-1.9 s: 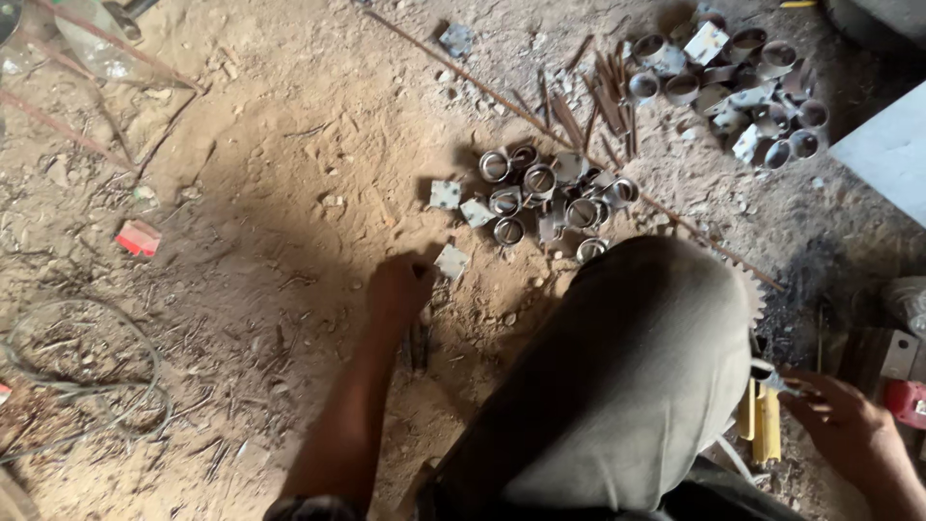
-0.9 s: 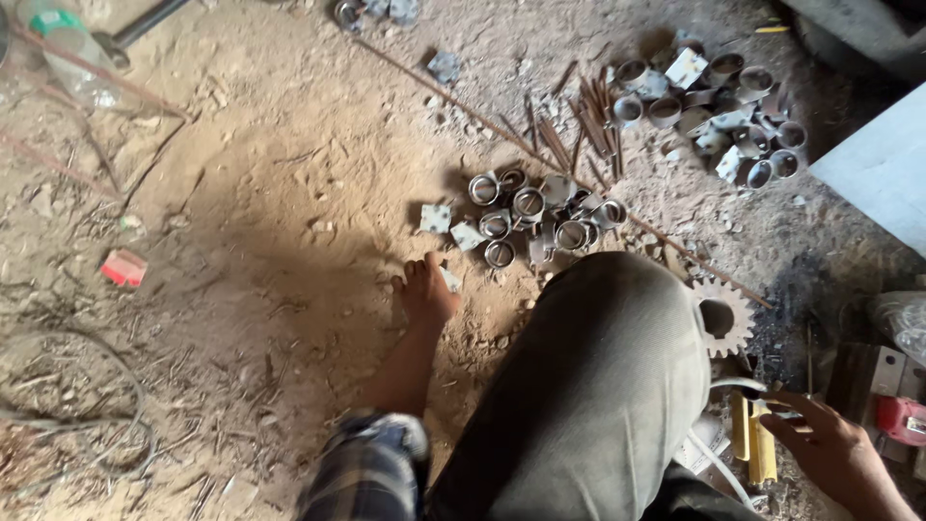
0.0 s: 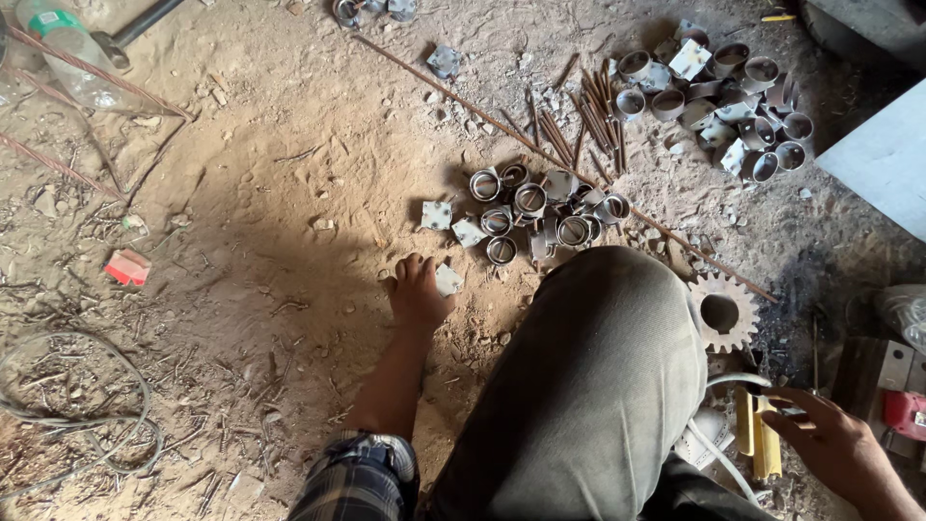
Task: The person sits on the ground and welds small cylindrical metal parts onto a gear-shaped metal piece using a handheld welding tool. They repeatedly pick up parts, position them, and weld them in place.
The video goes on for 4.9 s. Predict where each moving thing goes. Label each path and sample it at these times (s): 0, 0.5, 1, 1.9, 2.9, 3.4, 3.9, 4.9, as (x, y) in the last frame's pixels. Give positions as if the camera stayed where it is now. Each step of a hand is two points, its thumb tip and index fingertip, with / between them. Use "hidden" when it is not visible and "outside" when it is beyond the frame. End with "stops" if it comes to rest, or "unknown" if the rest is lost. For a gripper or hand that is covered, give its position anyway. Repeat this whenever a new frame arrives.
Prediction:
metal collar assembly with square plate: (446, 279) (447, 278) (472, 194) stops
cylindrical metal collar with base plate: (764, 166) (764, 166) (764, 166) (764, 166) (757, 160) (738, 204) (783, 325) (724, 371)
left hand: (448, 298)/(427, 259) (444, 300)/(426, 263) (410, 158)/(358, 104) (793, 220)/(805, 177) (778, 156)/(795, 152) (786, 190)/(779, 201) (844, 344)/(841, 342) (638, 97)/(606, 92)
right hand: (766, 420)/(773, 393) (763, 421)/(770, 393) (762, 421)/(771, 397) outside (870, 464)/(850, 417) (877, 403)/(860, 355) (855, 365)/(907, 318) (777, 363)/(814, 322)

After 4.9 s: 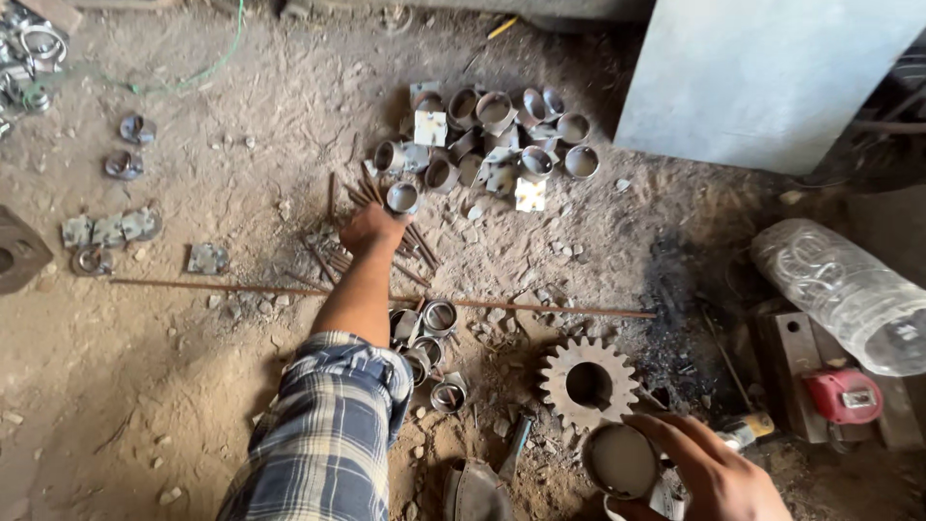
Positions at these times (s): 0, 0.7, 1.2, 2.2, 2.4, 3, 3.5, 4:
cylindrical metal collar with base plate: (621, 460) (638, 474) (637, 448) (652, 408) (670, 406) (694, 409) (708, 424) (704, 433)
short rusty metal rod: hidden hidden (335, 212) (436, 223) (568, 365) (585, 420) (607, 458) (609, 474)
left hand: (408, 220)/(377, 232) (350, 253)/(340, 251) (358, 222)/(342, 225) (395, 264)/(396, 262) (493, 387)/(501, 392) (526, 432)/(533, 419) (535, 451)/(540, 437) (540, 462)/(542, 443)
right hand: (615, 494)/(634, 413) outside/(661, 479) outside/(657, 433) (648, 513)/(700, 431) outside/(723, 446) outside/(722, 433) outside/(731, 432) outside/(703, 443)

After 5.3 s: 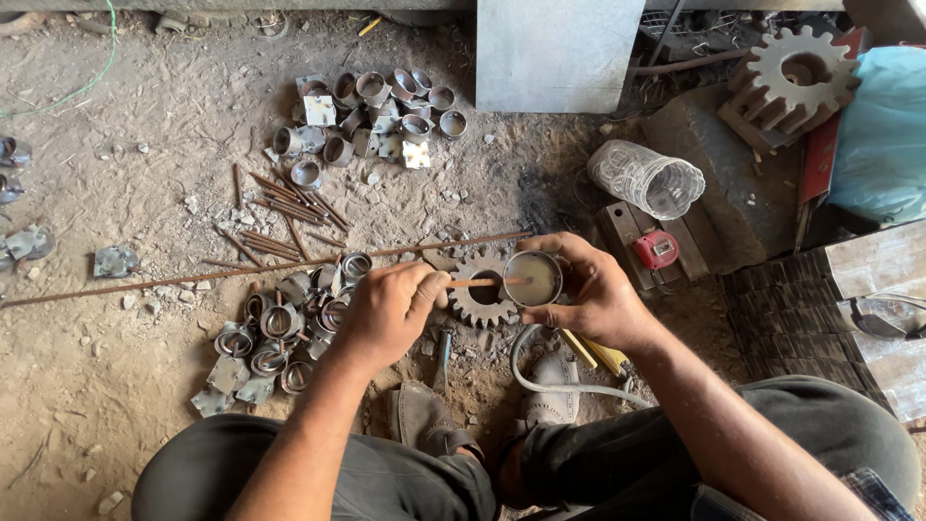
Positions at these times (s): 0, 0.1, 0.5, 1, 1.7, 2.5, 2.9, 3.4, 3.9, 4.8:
cylindrical metal collar with base plate: (532, 279) (531, 280) (499, 285) (488, 256) (489, 246) (485, 256) (502, 265) (517, 270) (512, 275) (508, 276)
short rusty metal rod: (470, 284) (485, 284) (465, 291) (458, 264) (463, 254) (462, 269) (466, 277) (472, 279) (488, 278) (484, 281)
shiny steel ring: hidden hidden hidden hidden hidden (482, 267) (496, 277) (511, 283) (508, 287) (495, 291)
left hand: (444, 273)/(442, 288) (456, 282)/(453, 287) (466, 299)/(466, 285) (459, 272)/(460, 288) (461, 264)/(456, 272) (459, 274)/(456, 282) (470, 285)/(475, 283) (470, 287)/(469, 268) (477, 280)/(480, 271) (471, 286)/(477, 277)
right hand: (529, 318)/(526, 251) (525, 322)/(521, 254) (532, 318)/(535, 229) (672, 208)/(655, 200) (664, 219)/(650, 212) (510, 281)/(491, 270) (503, 318)/(496, 218) (513, 317)/(504, 237) (510, 322)/(499, 239) (503, 325)/(514, 220)

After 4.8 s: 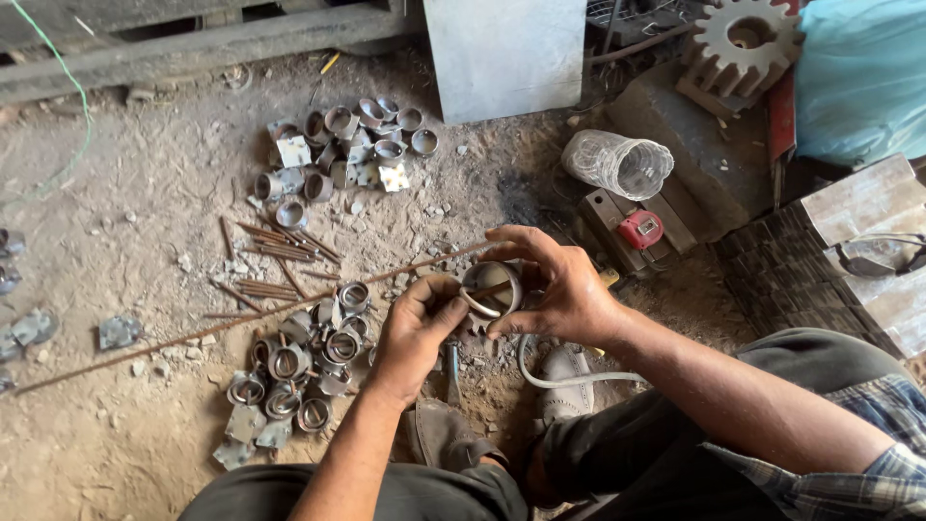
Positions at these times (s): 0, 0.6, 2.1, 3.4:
shiny steel ring: (482, 304) (475, 303) (477, 305) (478, 279)
right hand: (494, 336)/(489, 234) (494, 335)/(492, 229) (490, 339)/(486, 231) (482, 280)/(477, 264)

